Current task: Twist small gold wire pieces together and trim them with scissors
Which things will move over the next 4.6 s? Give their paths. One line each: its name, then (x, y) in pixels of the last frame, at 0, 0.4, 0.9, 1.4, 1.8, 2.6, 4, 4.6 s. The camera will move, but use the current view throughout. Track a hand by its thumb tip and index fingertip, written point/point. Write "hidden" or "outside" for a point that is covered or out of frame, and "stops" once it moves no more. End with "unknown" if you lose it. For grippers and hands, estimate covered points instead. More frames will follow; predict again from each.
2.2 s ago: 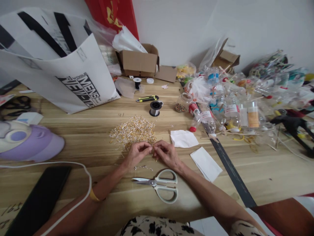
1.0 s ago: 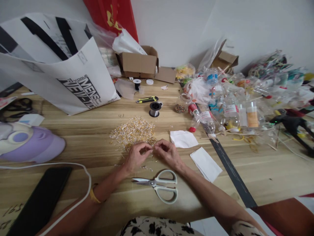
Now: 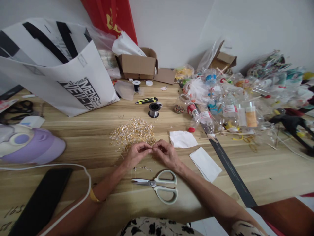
right hand: (154, 149)/(154, 150) (155, 146)/(155, 149) (159, 141)/(160, 144) (158, 144)/(158, 147) (155, 148)/(153, 149) (157, 149)/(156, 151) (156, 147)/(155, 151) (156, 146)/(155, 150)

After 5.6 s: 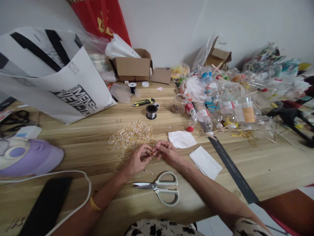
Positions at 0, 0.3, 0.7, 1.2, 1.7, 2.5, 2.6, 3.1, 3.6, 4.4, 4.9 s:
white-handled scissors: (159, 187) (159, 187) (159, 187) (159, 187) (159, 187) (159, 187) (159, 187) (159, 187) (159, 187) (168, 187) (160, 179)
small gold wire piece: (153, 152) (153, 152) (153, 152) (151, 151) (151, 153) (152, 153) (153, 154) (150, 152) (145, 152) stops
left hand: (152, 158)/(152, 152) (152, 157)/(154, 155) (151, 154)/(151, 156) (151, 152)/(148, 151) (154, 158)/(152, 148) (155, 156)/(152, 157) (154, 156)/(152, 158) (150, 151)/(148, 155) (147, 149)/(145, 153) stops
right hand: (156, 146)/(156, 150) (156, 146)/(156, 150) (155, 148)/(154, 152) (154, 150)/(154, 152) (152, 155)/(151, 158) (153, 152)/(154, 156) (152, 152)/(153, 156) (154, 154)/(152, 157) (168, 156)/(162, 150) (174, 204)/(163, 189) (164, 195)/(154, 179)

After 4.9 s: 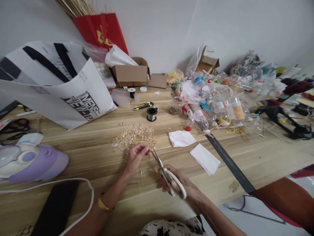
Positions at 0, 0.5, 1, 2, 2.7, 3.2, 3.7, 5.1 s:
white-handled scissors: (167, 174) (161, 167) (160, 164) (161, 166) (161, 187) (160, 188) (163, 188) (163, 188)
right hand: (173, 185)/(161, 174) (163, 171)/(156, 164) (160, 164)/(156, 163) (159, 165)/(159, 169) (164, 195)/(158, 183) (166, 193)/(160, 189) (156, 151)/(156, 152) (176, 138)/(176, 140)

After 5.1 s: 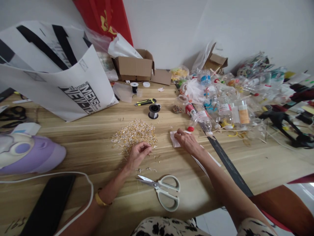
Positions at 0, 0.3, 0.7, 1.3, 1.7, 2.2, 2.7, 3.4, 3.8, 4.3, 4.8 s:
small gold wire piece: (152, 147) (152, 148) (154, 148) (158, 152) (157, 149) (154, 147) stops
left hand: (153, 148)/(151, 150) (153, 148)/(151, 150) (154, 149)/(153, 152) (157, 154)/(157, 157) (157, 153)/(155, 155) (154, 149)/(153, 151) (155, 149)/(154, 151) (152, 148)/(152, 148) stops
right hand: (178, 138)/(177, 139) (177, 136)/(175, 138) (169, 142)/(168, 144) (159, 152)/(159, 154) (162, 141)/(160, 141) (156, 145)/(154, 144) (159, 144)/(157, 144) (160, 146)/(158, 149) stops

